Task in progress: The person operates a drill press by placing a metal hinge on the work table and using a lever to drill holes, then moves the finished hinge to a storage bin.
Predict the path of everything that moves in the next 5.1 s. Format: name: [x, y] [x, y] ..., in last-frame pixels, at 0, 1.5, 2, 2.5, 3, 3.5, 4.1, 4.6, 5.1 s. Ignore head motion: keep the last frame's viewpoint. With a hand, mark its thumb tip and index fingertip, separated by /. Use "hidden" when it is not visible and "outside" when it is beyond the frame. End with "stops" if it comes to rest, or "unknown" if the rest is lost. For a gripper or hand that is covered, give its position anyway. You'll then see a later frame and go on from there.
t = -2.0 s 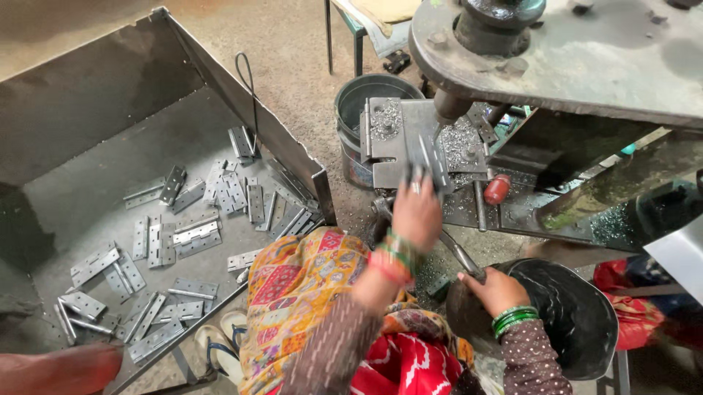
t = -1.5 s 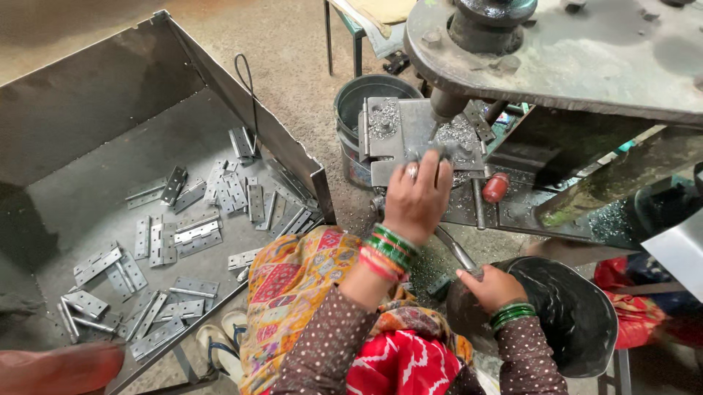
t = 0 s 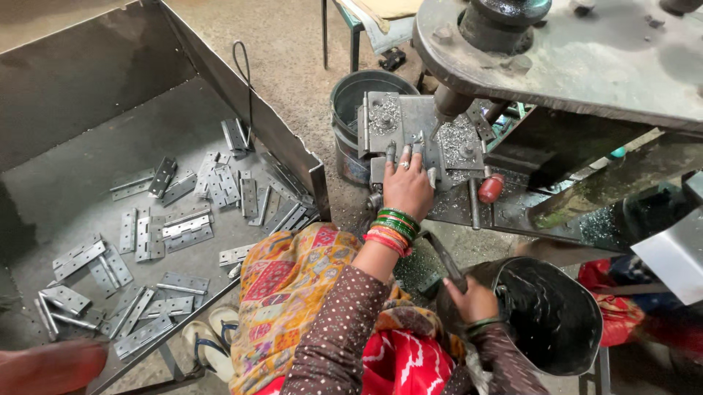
drill press feed lever: [439, 250] [440, 252] [444, 232] [468, 240] [448, 236] [449, 247] stops
steel butt hinge: [418, 148] [414, 122] [414, 117] stops
steel butt hinge: [224, 187] [224, 187] [224, 187] [232, 176] [250, 179] [425, 177] [425, 155] [419, 157] [418, 143]
left hand: [429, 177]/[421, 177] [422, 156]/[417, 154] [291, 173]/[279, 165] [232, 194]/[216, 187] [242, 199]/[230, 186] [433, 200]/[422, 180] [429, 180]/[423, 170] [427, 183]/[420, 176] [425, 172]/[419, 166]
right hand: [446, 282]/[466, 287] [447, 284]/[464, 293] [467, 275]/[487, 286] [486, 282]/[504, 294] [465, 274]/[479, 288] [462, 276]/[483, 288] [455, 282]/[476, 293] stops

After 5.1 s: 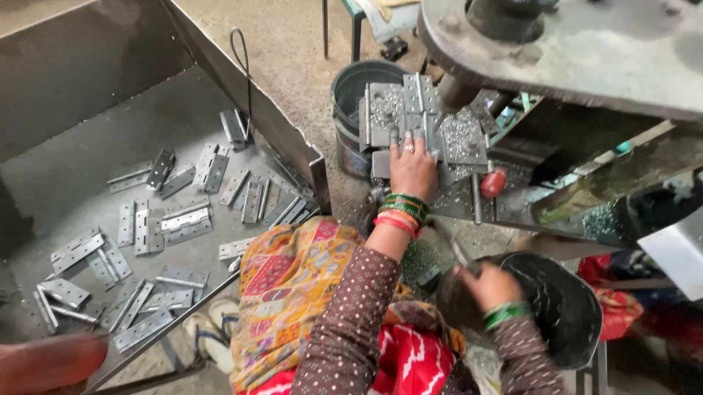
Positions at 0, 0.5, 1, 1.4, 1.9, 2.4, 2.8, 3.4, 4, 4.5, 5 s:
steel butt hinge: [423, 133] [421, 123] [420, 114] [421, 121] [445, 157] [421, 162] [428, 148] [425, 145] [424, 133] [419, 123] [423, 112]
left hand: [430, 163]/[424, 157] [424, 152]/[420, 150] [420, 146]/[418, 147] [425, 155]/[425, 155] [456, 181]/[457, 171] [430, 175]/[402, 152] [431, 174]/[425, 156] [429, 173]/[423, 156] [427, 158]/[421, 147] [426, 150]/[417, 146] [430, 151]/[423, 151]
right hand: [457, 270]/[477, 281] [456, 274]/[475, 281] [456, 276]/[475, 283] [459, 270]/[473, 282] [461, 266]/[481, 276] [463, 269]/[480, 281] [459, 270]/[476, 280] [456, 271]/[474, 281] [447, 278]/[463, 285] [446, 281]/[461, 289] [450, 283]/[469, 285]

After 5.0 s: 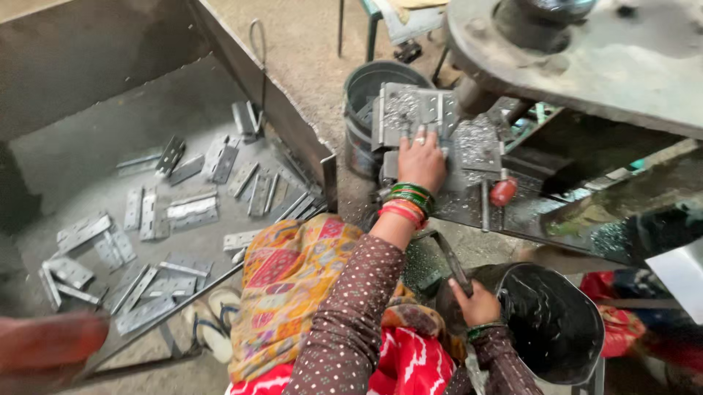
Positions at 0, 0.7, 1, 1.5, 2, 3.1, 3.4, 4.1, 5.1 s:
drill press feed lever: [446, 249] [460, 235] [466, 235] [463, 232] [462, 235] [469, 240] [462, 222] stops
steel butt hinge: [259, 195] [257, 184] [261, 180] [254, 180] [248, 179] [449, 175] [517, 232] [527, 243] [507, 241]
left hand: [444, 152]/[436, 152] [263, 199]/[257, 190] [265, 198]/[251, 187] [258, 194]/[257, 193] [249, 199]/[234, 186] [417, 191]/[423, 167] [488, 249]/[489, 226] [476, 262]/[476, 235] [485, 273]/[497, 262]
right hand: [454, 286]/[472, 289] [482, 278]/[497, 293] [485, 276]/[500, 292] [483, 273]/[498, 291] [479, 273]/[495, 291] [475, 272]/[494, 255] [511, 249]/[494, 237] [519, 250]/[518, 234] [534, 256]/[512, 244]

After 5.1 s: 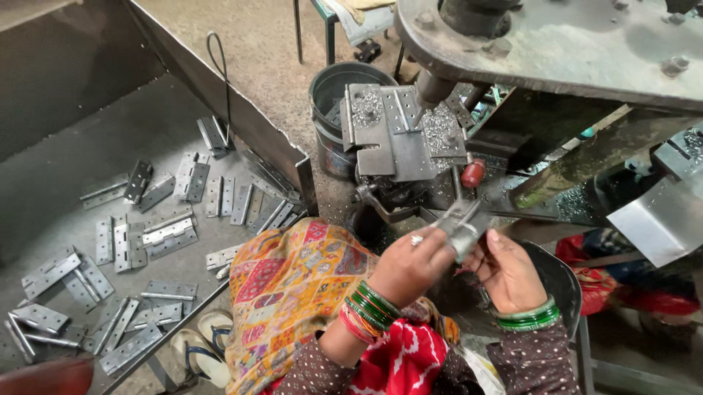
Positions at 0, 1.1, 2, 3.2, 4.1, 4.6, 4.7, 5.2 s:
drill press feed lever: [423, 213] [426, 236] [419, 238] [434, 229] [433, 229] stops
steel butt hinge: [461, 225] [402, 138] [395, 118] [429, 171] [404, 145] [402, 142] [400, 139] [395, 128]
left hand: [447, 258]/[455, 246] [410, 169]/[403, 163] [402, 146]/[394, 147] [429, 193]/[431, 182] [417, 166]/[402, 151] [408, 172]/[402, 161] [410, 164]/[402, 163] [404, 156]/[398, 154]
right hand: [493, 235]/[473, 227] [437, 266]/[452, 265] [430, 272]/[446, 271] [441, 259]/[464, 262] [443, 262]/[461, 265] [441, 263]/[459, 266] [443, 260]/[460, 265] [439, 257]/[459, 262]

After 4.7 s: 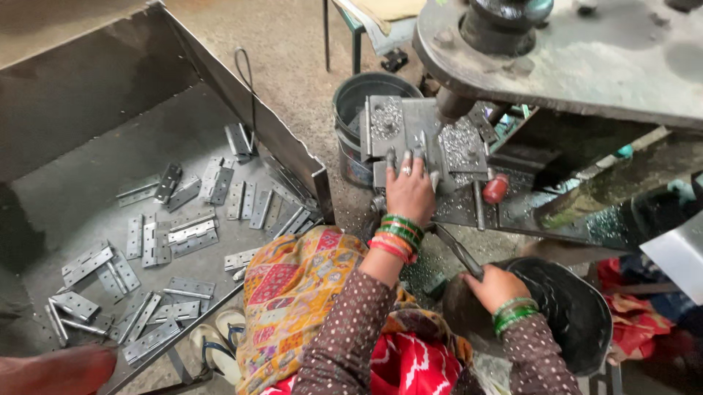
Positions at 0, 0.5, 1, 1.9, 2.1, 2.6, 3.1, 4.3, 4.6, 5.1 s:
drill press feed lever: [451, 244] [449, 242] [449, 245] [447, 248] [451, 235] [471, 240] [458, 238] [456, 249] [453, 254] [445, 254]
steel butt hinge: [423, 153] [419, 142] [422, 136] [420, 123] [423, 118] stops
steel butt hinge: [221, 185] [221, 185] [221, 185] [221, 185] [221, 185] [223, 174] [225, 192] [433, 166] [431, 161] [428, 154]
left hand: [431, 179]/[424, 177] [426, 170]/[420, 167] [427, 161]/[422, 157] [406, 176]/[404, 179] [306, 186]/[297, 173] [214, 184]/[206, 177] [215, 196]/[210, 188] [440, 190]/[429, 176] [444, 182]/[427, 170] [434, 187]/[426, 175]
right hand: [463, 277]/[481, 284] [459, 274]/[480, 280] [459, 280]/[476, 287] [456, 284]/[468, 287] [474, 276]/[494, 286] [480, 281]/[499, 291] [474, 276]/[489, 286] [468, 282]/[486, 286] [462, 288]/[485, 299] [454, 286]/[469, 293]

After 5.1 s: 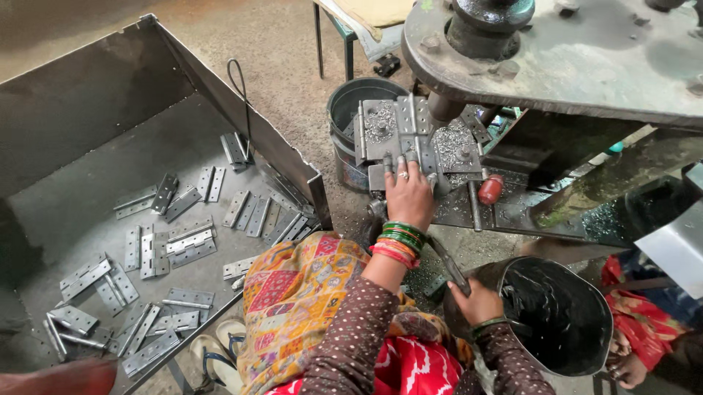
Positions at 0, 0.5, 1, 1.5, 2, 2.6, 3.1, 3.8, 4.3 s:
steel butt hinge: [417, 155] [417, 146] [416, 152] [411, 131] [412, 137] [407, 127] [434, 188] [420, 171] [412, 158]
left hand: [425, 187]/[416, 175] [423, 170]/[414, 156] [419, 183]/[416, 172] [410, 167]/[407, 165] [414, 178]/[411, 178] [418, 162]/[412, 164] [435, 211]/[434, 193] [430, 188]/[406, 171] [419, 182]/[412, 170]
right hand: [451, 283]/[466, 290] [452, 285]/[472, 287] [460, 276]/[484, 283] [458, 280]/[476, 291] [450, 286]/[469, 290] [452, 288]/[468, 297] [458, 276]/[481, 282] [460, 280]/[476, 285] [450, 287]/[464, 294]

